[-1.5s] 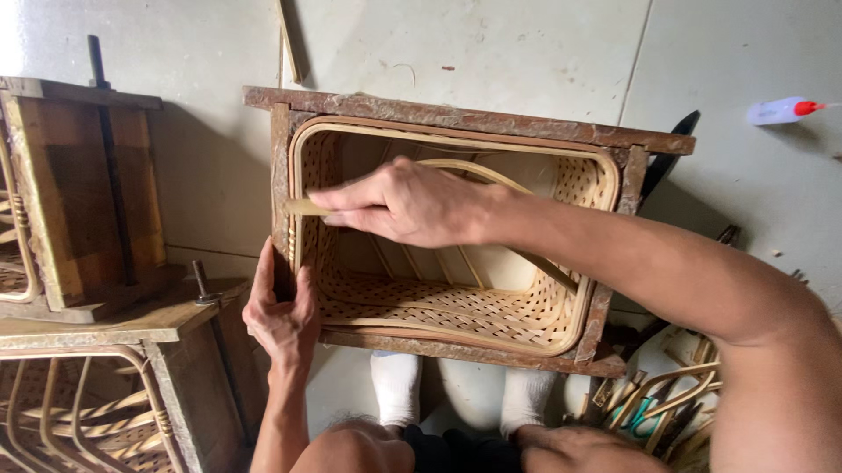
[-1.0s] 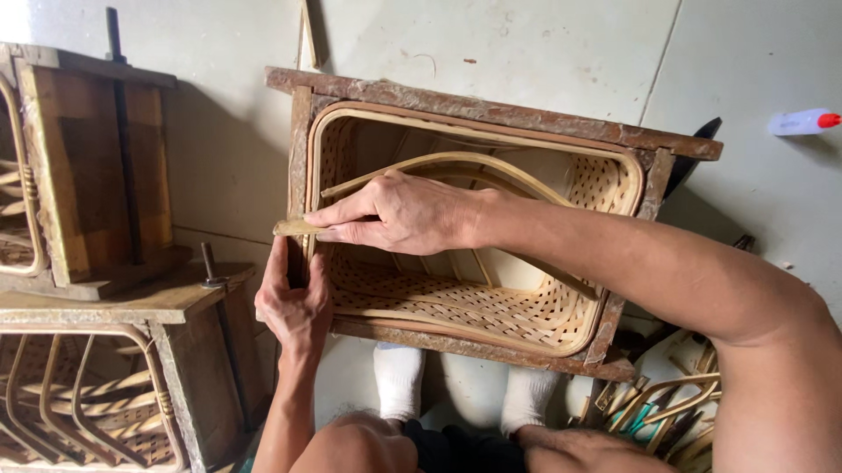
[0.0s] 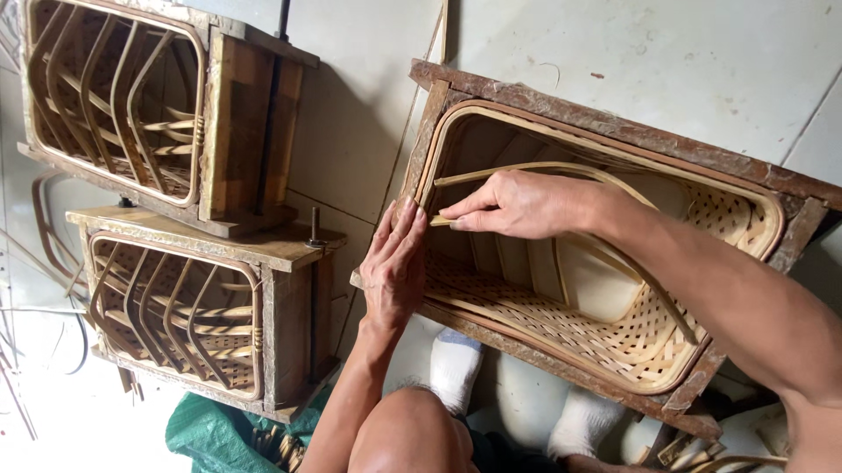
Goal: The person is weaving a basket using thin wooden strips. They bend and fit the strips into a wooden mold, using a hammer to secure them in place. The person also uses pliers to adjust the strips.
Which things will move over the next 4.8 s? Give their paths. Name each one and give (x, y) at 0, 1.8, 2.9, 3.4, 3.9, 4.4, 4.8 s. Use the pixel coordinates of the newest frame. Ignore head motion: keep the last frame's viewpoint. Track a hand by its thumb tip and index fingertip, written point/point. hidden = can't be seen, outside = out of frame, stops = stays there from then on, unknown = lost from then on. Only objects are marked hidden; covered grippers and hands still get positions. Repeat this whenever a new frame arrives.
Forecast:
long arched bamboo strip: (579, 239) (562, 215) stops
short bent bamboo strip: hidden hidden outside (733, 287) (708, 285) (702, 290) (684, 292)
left hand: (414, 242)/(424, 211) (538, 347)/(557, 313) (547, 355)/(561, 317) (527, 355)/(549, 320) (533, 361)/(548, 323) (668, 176)/(742, 121) (630, 173)/(726, 171)
right hand: (458, 227)/(441, 217) outside outside (766, 209)/(774, 182) (723, 219)/(729, 190) (714, 219)/(718, 192) (708, 221)/(708, 200)

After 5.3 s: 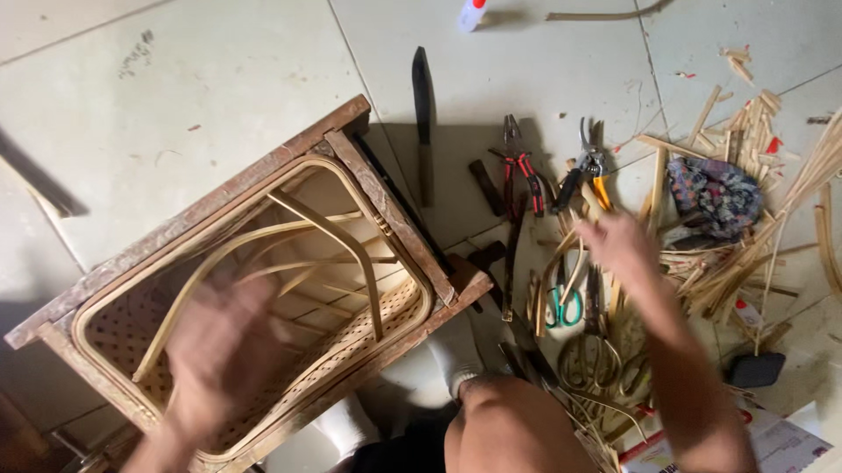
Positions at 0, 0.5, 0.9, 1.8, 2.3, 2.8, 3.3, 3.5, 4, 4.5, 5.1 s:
short bent bamboo strip: (599, 217) (573, 212) (305, 261) (316, 261) (322, 259) (312, 262) stops
short bent bamboo strip: hidden hidden hidden hidden hidden hidden (601, 234) (600, 239) (505, 221) (265, 289) (276, 291)
left hand: (292, 336)/(261, 282) (318, 402)/(316, 357) (332, 398)/(315, 361) (230, 231)/(213, 186) (217, 231)/(219, 189) (187, 230)/(175, 207) (244, 230)/(202, 231) (234, 224)/(191, 225) (289, 396)/(252, 360) (318, 416)/(295, 387) (263, 381)/(257, 348)
right hand: (568, 227)/(583, 246) (562, 171)/(566, 157) (245, 237)/(228, 209) (252, 237)/(242, 217) (256, 235)/(249, 216) (419, 211)/(407, 182) (591, 240)/(607, 228) (595, 239)/(602, 229) (496, 231)/(488, 199) (230, 270)/(204, 241) (237, 274)/(216, 247)

